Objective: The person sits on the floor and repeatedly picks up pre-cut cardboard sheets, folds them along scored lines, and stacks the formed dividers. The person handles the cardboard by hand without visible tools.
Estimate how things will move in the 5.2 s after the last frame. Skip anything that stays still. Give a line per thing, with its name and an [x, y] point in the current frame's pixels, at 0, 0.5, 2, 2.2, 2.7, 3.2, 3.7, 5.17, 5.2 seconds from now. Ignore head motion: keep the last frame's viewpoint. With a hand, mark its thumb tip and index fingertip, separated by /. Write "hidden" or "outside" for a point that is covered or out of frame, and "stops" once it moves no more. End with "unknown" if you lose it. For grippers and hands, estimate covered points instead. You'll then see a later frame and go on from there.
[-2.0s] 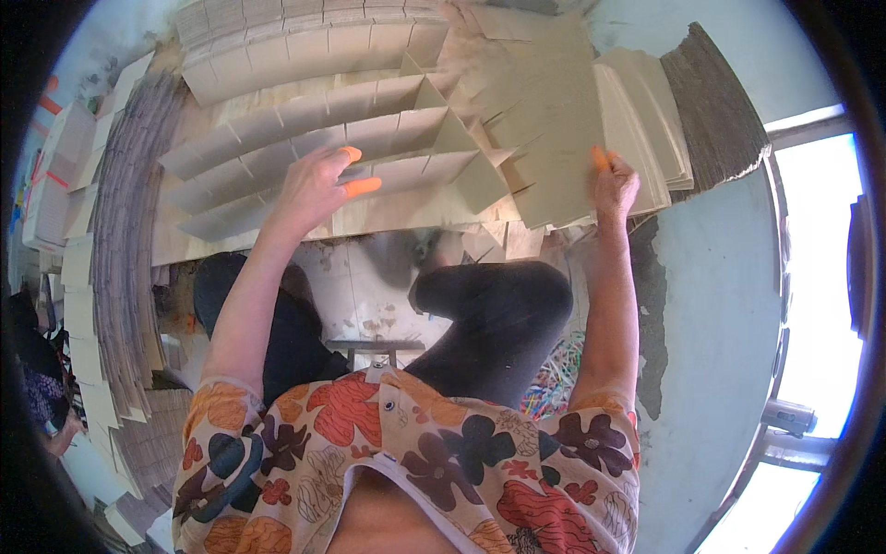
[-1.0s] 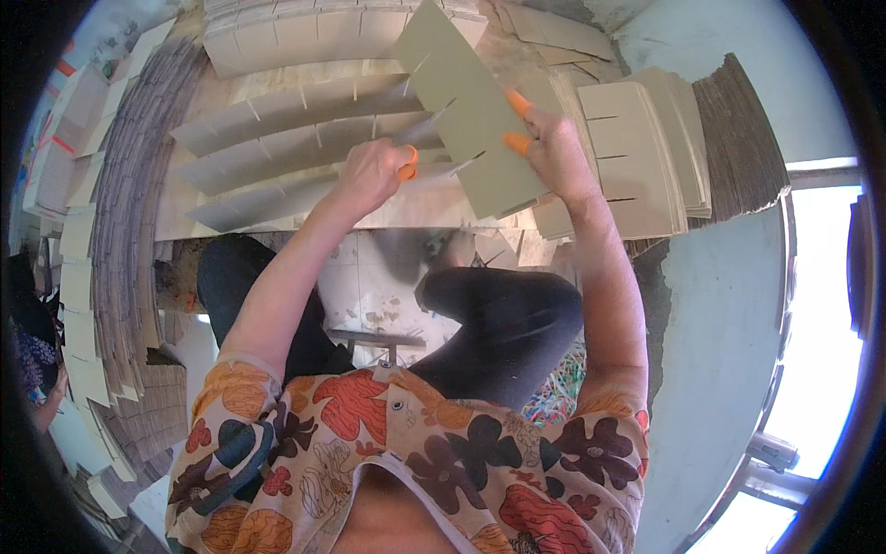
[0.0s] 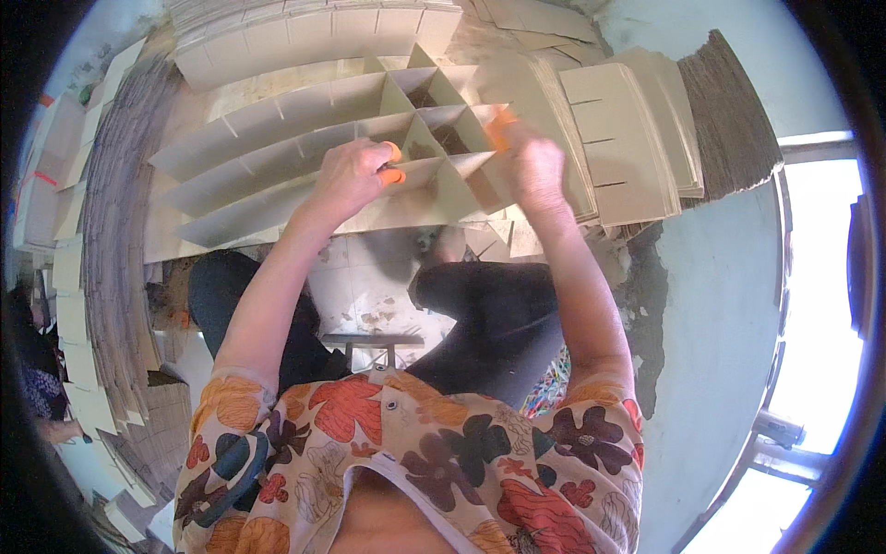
cardboard divider grid: [325, 150] [332, 147] [308, 149] [311, 151] [316, 143] [321, 148] [328, 149] [345, 148] [345, 148]
short slotted cardboard sheet: [616, 143] [614, 144] [353, 122] [356, 126] [353, 128] [354, 121] [358, 123] [379, 147] [379, 147]
short slotted cardboard sheet: hidden hidden [615, 141] [615, 141] [615, 141] [615, 141] [615, 141] [600, 86] [614, 87]
left hand: [398, 174]/[391, 158] [379, 175]/[363, 156] [365, 177]/[358, 169] [367, 177]/[361, 169] [368, 179]/[359, 171] [300, 92]/[294, 85] [290, 105]/[290, 97] [298, 177]/[287, 156] [299, 180]/[287, 159]
right hand: [499, 149]/[496, 128] [571, 167]/[589, 157] [404, 140]/[403, 126] [410, 146]/[397, 112] [408, 158]/[406, 153] [418, 165]/[403, 143] [416, 162]/[405, 151] [618, 137]/[626, 136] [614, 132]/[624, 128]

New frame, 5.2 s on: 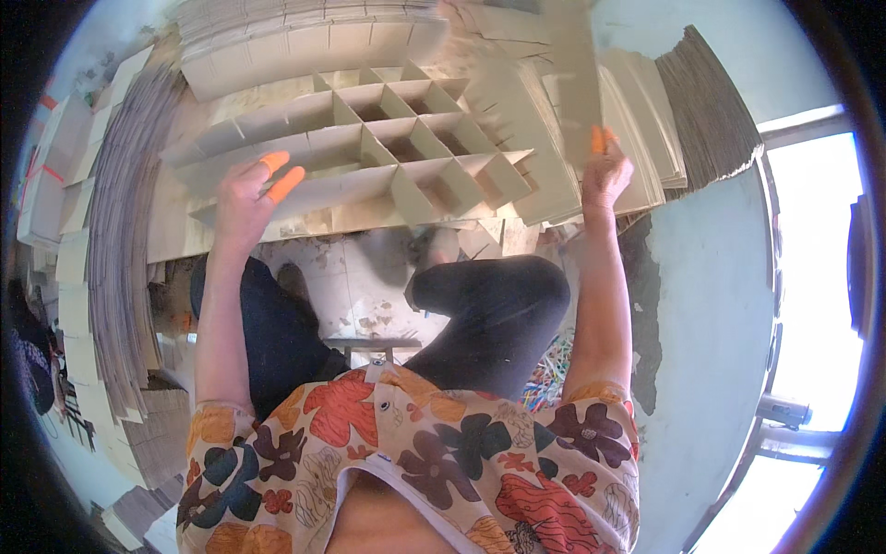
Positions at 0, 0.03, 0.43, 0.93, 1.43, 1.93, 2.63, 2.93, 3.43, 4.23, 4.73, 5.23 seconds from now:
cardboard divider grid: [339, 150] [339, 150] [300, 158] [301, 155] [299, 157] [320, 152] [352, 151] [351, 151] [351, 151] [335, 155] [321, 156] [334, 149]
short slotted cardboard sheet: [572, 83] [584, 82] [359, 113] [332, 120] [321, 134] [318, 149] [320, 157] stops
short slotted cardboard sheet: hidden hidden [592, 137] [592, 137] [592, 137] [592, 137] [592, 137] [596, 140] [405, 82] [251, 140] [270, 179] [270, 173]
left hand: [295, 177]/[285, 158] [296, 180]/[285, 161] [315, 195]/[308, 186] [317, 190]/[309, 184] [322, 191]/[315, 183] [320, 187]/[315, 180] [314, 196]/[304, 178] [306, 198]/[296, 179] [256, 210]/[246, 192] [265, 204]/[258, 198] [265, 202]/[259, 194] [258, 206]/[256, 198]
right hand: [593, 130]/[601, 130] [589, 125]/[598, 122] [417, 137]/[419, 97] [383, 133]/[377, 92] [360, 139]/[349, 109] [357, 169]/[353, 161] [552, 175]/[571, 156] [555, 169]/[571, 157] [471, 112]/[490, 69] [311, 156]/[307, 122] [308, 197]/[301, 183] [493, 129]/[488, 99]

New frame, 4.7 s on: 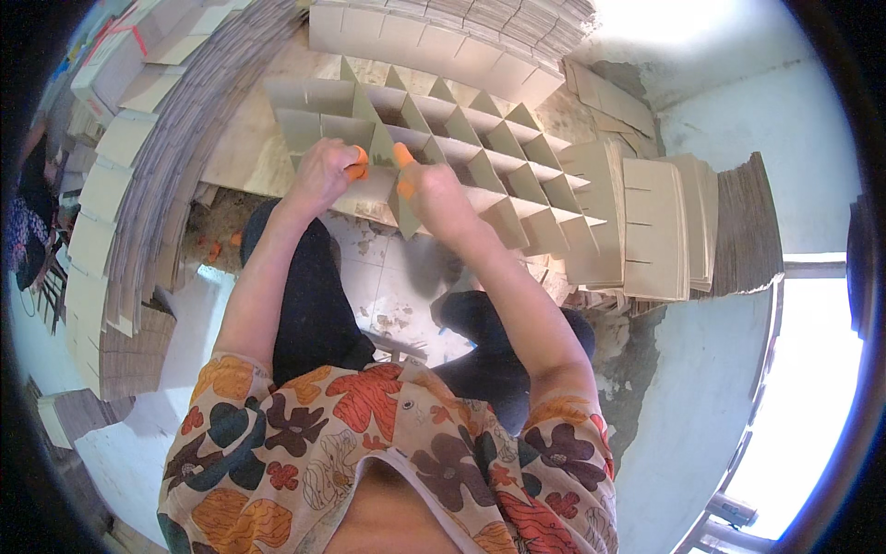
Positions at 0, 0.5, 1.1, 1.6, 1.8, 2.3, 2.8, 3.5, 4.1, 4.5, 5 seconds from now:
cardboard divider grid: [432, 155] [448, 155] [456, 164] [435, 158] [435, 158] [461, 157] [447, 148] [425, 145] [429, 158] [321, 76] [113, 179]
short slotted cardboard sheet: [652, 227] [652, 227] [649, 230] [677, 160] [549, 124] [352, 108] [336, 117] [333, 157] hidden hidden hidden
left hand: [362, 173]/[360, 163] [355, 174]/[356, 166] [346, 172]/[350, 161] [348, 175]/[344, 156] [324, 173]/[316, 149] [317, 169]/[314, 160] [322, 165]/[317, 158] [321, 161]/[319, 151] [358, 127]/[384, 101] [241, 137]/[253, 99] [144, 167]/[135, 167]
right hand: [410, 187]/[407, 171] [583, 193]/[589, 168] [606, 243]/[622, 235] [654, 198]/[679, 196] [579, 148]/[613, 115] [385, 133]/[391, 79] [367, 134]/[369, 108] [344, 159]/[349, 151] [458, 190]/[462, 154] [524, 180]/[516, 141] [503, 210]/[506, 189]

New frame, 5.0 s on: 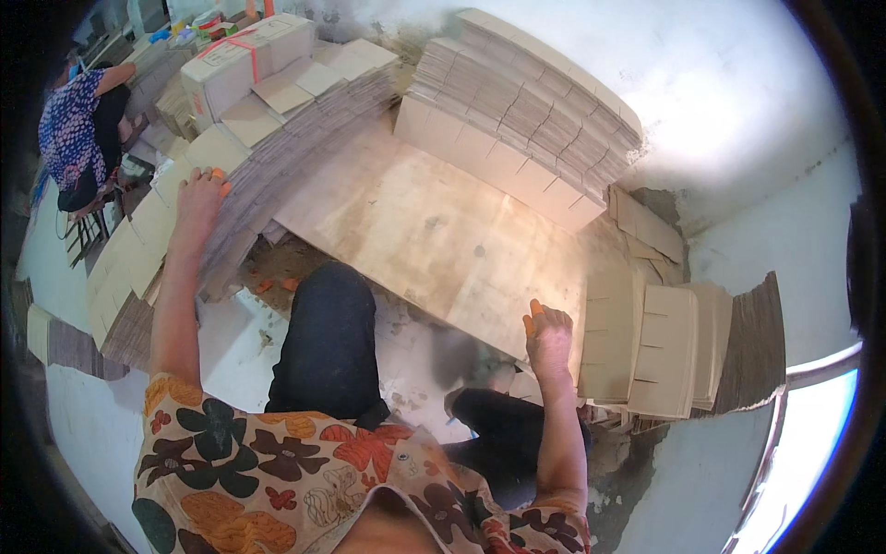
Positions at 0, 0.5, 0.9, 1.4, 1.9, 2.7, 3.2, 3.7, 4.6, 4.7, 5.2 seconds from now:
cardboard divider grid: [187, 180] [259, 100] stops
short slotted cardboard sheet: [663, 350] [663, 350] [663, 350] [663, 350] [663, 350] [663, 350] [663, 350] [663, 350] [678, 277] [658, 262] [629, 253]
bundle of long slotted cardboard strips: [540, 76] [540, 76] [540, 76] [527, 126] [528, 124] [515, 203] [518, 186] stops
left hand: [223, 186]/[214, 182] [399, 92]/[391, 82] [397, 64]/[398, 57] [386, 45]/[381, 42] [394, 43]/[394, 39] [275, 186]/[277, 160] [389, 160]/[376, 138] [499, 241]/[501, 230] [546, 225]/[556, 206] [550, 224]/[558, 208] [555, 225]/[560, 222]
right hand: [528, 319]/[534, 301] [593, 225]/[609, 223] [611, 187]/[621, 184] [608, 180]/[620, 166] [614, 175]/[622, 163] [621, 317]/[635, 297] [613, 295]/[617, 286] [617, 381]/[639, 369] [628, 323]/[663, 322] [615, 312]/[650, 305] [599, 301]/[639, 284]

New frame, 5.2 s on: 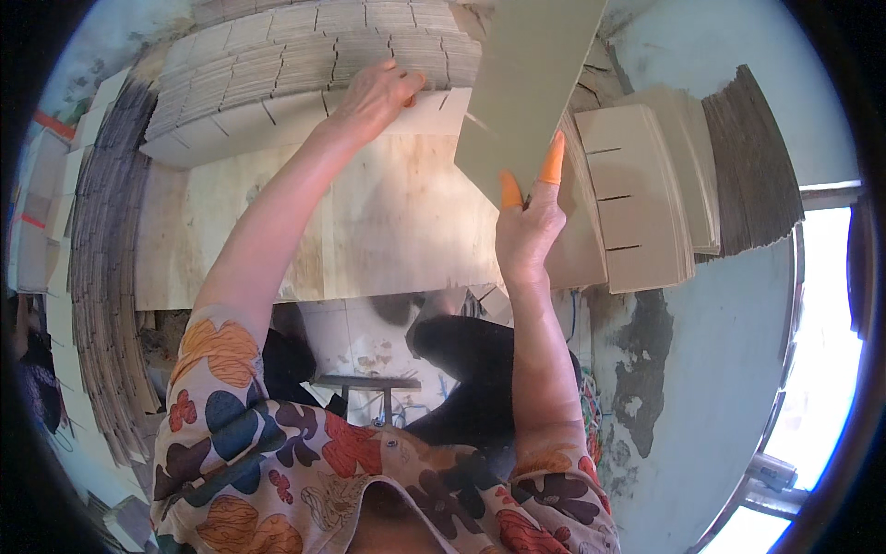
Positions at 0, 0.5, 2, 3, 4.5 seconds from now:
short slotted cardboard sheet: [529, 90] [496, 101] [491, 96] [482, 98] [481, 118]
long slotted cardboard strip: [298, 116] [316, 152] [378, 207] [378, 210] [380, 236]
long slotted cardboard strip: hidden hidden [271, 118] [284, 114] [386, 170]
left hand: [407, 98]/[411, 90] [421, 135]/[422, 135] [400, 103]/[391, 73] [400, 85]/[408, 78] [397, 84]/[405, 70]
right hand: [510, 179]/[563, 135] [499, 184]/[535, 135] [483, 203]/[521, 149] [479, 204]/[514, 146] [485, 238]/[506, 176]

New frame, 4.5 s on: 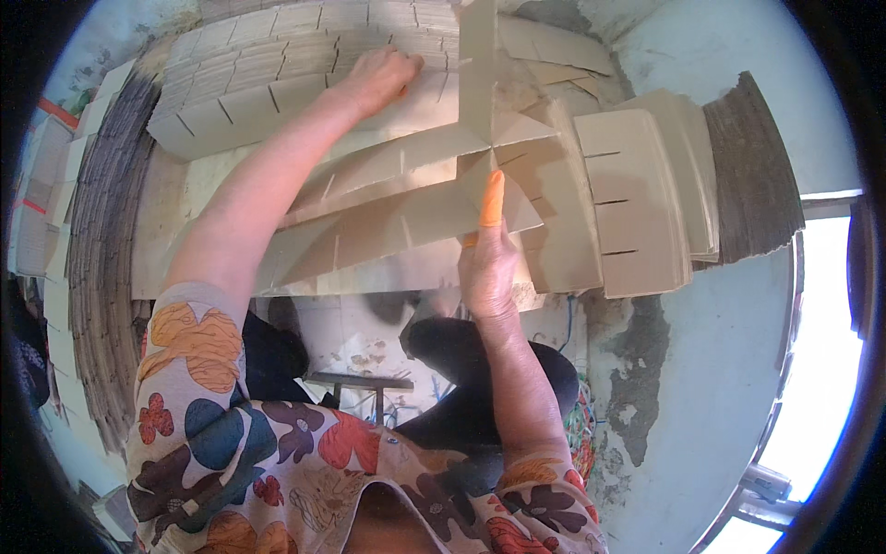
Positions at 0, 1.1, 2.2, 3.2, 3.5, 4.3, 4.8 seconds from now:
short slotted cardboard sheet: [478, 118] [474, 118] [483, 149] [484, 161] [474, 188] [477, 231] [477, 231]
long slotted cardboard strip: [374, 233] [372, 239] [362, 292] [360, 315] stops
long slotted cardboard strip: [381, 166] [378, 169] [371, 210] [368, 238] [362, 241] [341, 244] [341, 244]
long slotted cardboard strip: [277, 102] [282, 106] [305, 142] [275, 174] [277, 176] [324, 222] [324, 222]
left hand: [396, 83]/[405, 69] [404, 75]/[407, 73] [412, 89]/[416, 92] [419, 108]/[416, 103] [423, 113]/[418, 113] [345, 188]/[337, 165] [290, 273]/[277, 259]
right hand: [479, 237]/[500, 175] [481, 242]/[499, 178] [490, 284]/[513, 214] [495, 290]/[514, 228] [490, 291]/[498, 225] [587, 247]/[598, 227] [657, 239]/[683, 238]

